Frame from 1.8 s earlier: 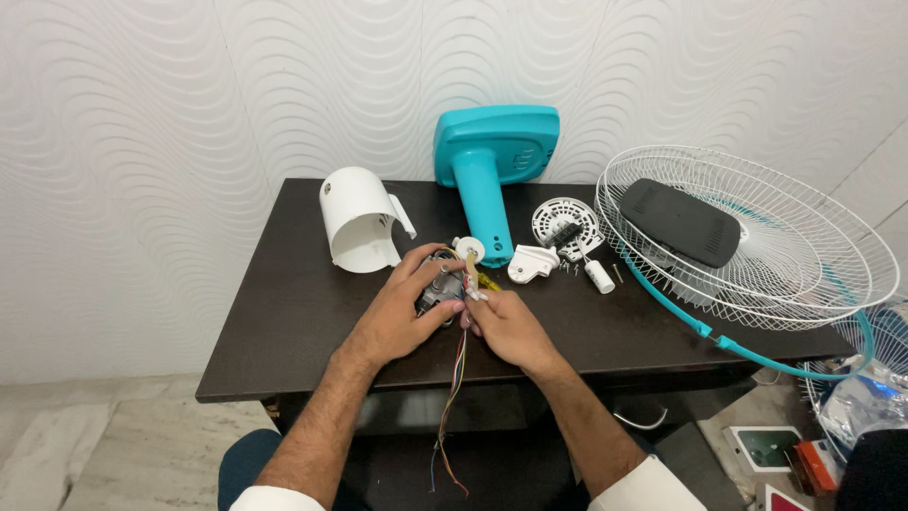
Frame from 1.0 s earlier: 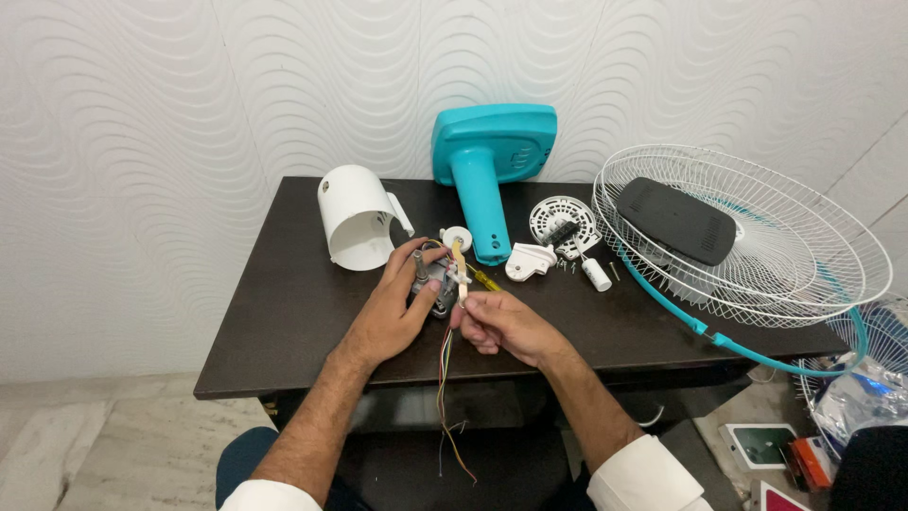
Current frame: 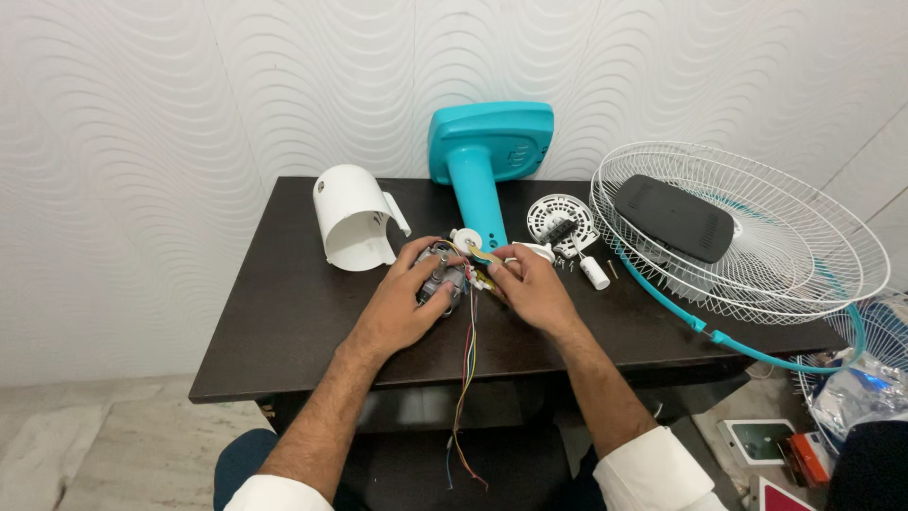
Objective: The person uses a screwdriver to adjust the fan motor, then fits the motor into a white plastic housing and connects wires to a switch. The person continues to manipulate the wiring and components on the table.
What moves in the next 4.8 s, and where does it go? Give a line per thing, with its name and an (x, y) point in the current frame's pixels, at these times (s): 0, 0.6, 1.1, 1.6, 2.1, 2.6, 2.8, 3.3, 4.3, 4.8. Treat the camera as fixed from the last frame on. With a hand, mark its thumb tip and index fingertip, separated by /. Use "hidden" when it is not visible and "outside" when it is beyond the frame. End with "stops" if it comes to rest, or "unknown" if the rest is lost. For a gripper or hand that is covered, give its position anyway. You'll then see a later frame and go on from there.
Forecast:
left hand: (451, 287)/(454, 256) (449, 286)/(457, 257) (449, 286)/(459, 251) (450, 286)/(456, 250) (451, 285)/(455, 248) (457, 289)/(458, 261) (463, 298)/(457, 264) (464, 279)/(454, 257) (449, 278)/(433, 236) (412, 251)/(406, 236)
right hand: (488, 262)/(486, 259) (477, 283)/(473, 297) (465, 296)/(461, 314) (466, 296)/(463, 314) (467, 304)/(464, 312) (467, 296)/(466, 311) (467, 299)/(462, 308) (468, 297)/(464, 311) (502, 280)/(509, 262) (522, 264)/(542, 221)

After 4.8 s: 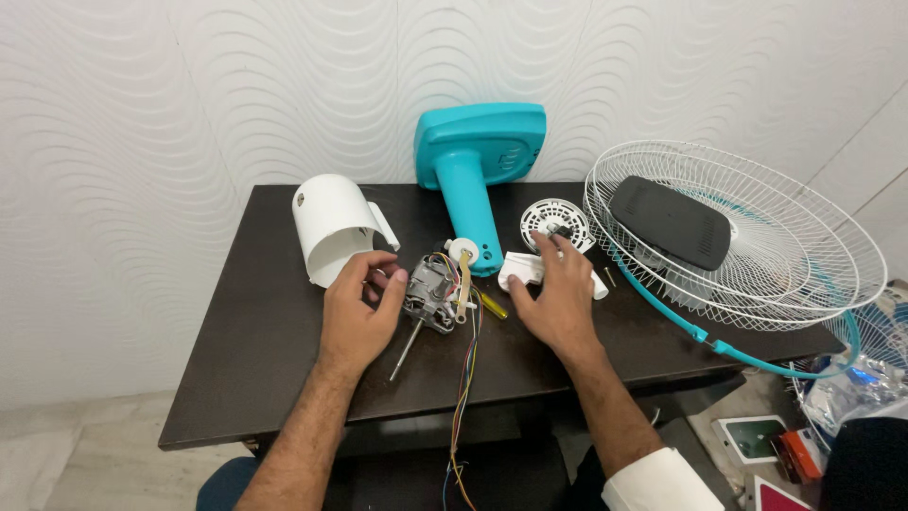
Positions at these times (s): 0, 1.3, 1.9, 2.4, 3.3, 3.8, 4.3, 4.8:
metal fan motor with wires: (431, 292) (451, 302) (448, 308) (444, 306) (443, 304) (443, 304) (437, 301) (459, 307)
white plastic neck bracket: (521, 271) (501, 346) (502, 333) (511, 312) (525, 279) (485, 372) stops
white plastic motor housing: (338, 227) (338, 227) (338, 227) (338, 227) (338, 227) (350, 251) (350, 255) (347, 259)
left hand: (401, 275)/(395, 259) (435, 296)/(427, 289) (490, 324)/(483, 291) (461, 301)/(459, 272) (437, 290)/(434, 266) (321, 252)/(330, 218) (322, 259)/(326, 230) (299, 275)/(304, 244)
right hand: (517, 283)/(538, 239) (516, 334)/(513, 302) (517, 302)/(514, 277) (505, 283)/(505, 264) (543, 261)/(535, 247) (491, 309)/(481, 309) (457, 286)/(457, 278) (514, 294)/(493, 309)

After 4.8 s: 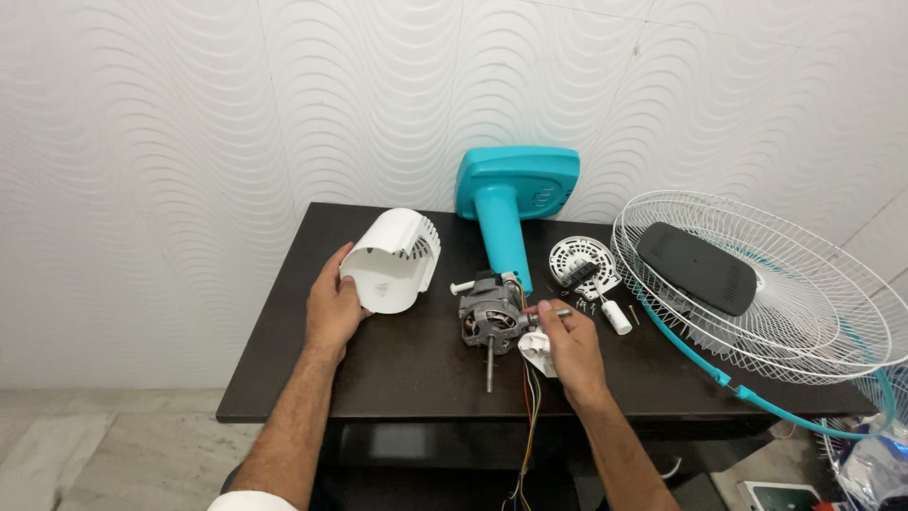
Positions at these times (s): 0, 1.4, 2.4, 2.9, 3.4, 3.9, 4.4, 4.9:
metal fan motor with wires: (491, 312) (474, 312) (479, 314) (470, 310) (478, 309) stops
white plastic neck bracket: (536, 352) (536, 352) (554, 349) (558, 335) (550, 329) (569, 311) stops
left hand: (348, 271)/(352, 245) (480, 336)/(475, 294) (481, 347)/(494, 312) (477, 339)/(484, 304) (481, 347)/(495, 314) (482, 343)/(494, 311) (484, 346)/(498, 314) (487, 348)/(500, 315)
right hand: (543, 305)/(522, 318) (519, 304)/(501, 317) (554, 311)/(540, 326) (544, 328)/(538, 311) (549, 329)/(539, 305) (573, 324)/(564, 308) (578, 316)/(564, 305) (571, 317)/(558, 302)

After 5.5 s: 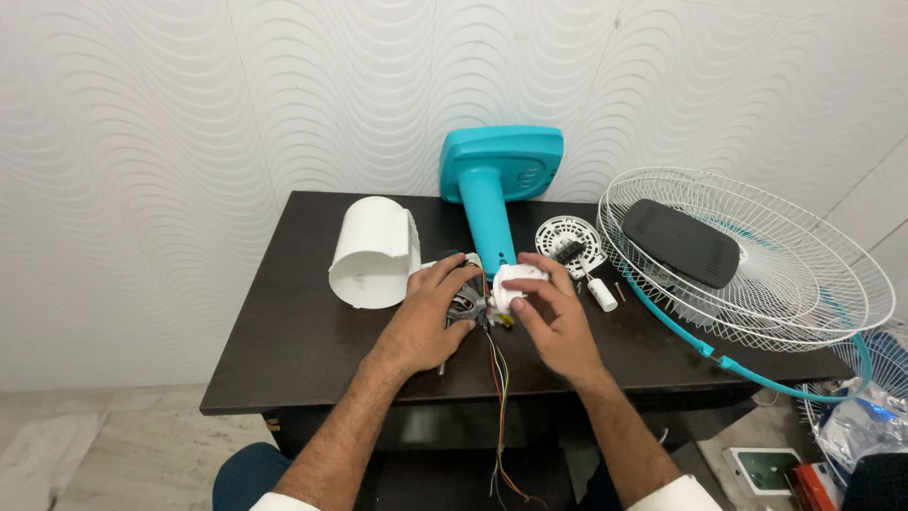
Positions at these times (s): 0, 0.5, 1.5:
metal fan motor with wires: (464, 298) (451, 302) (444, 308)
white plastic neck bracket: (516, 285) (501, 284) (458, 277)
left hand: (475, 331)/(483, 273) (467, 325)/(465, 278) (459, 301)/(449, 259)
right hand: (514, 303)/(503, 289) (522, 288)/(528, 249) (484, 307)/(478, 298)

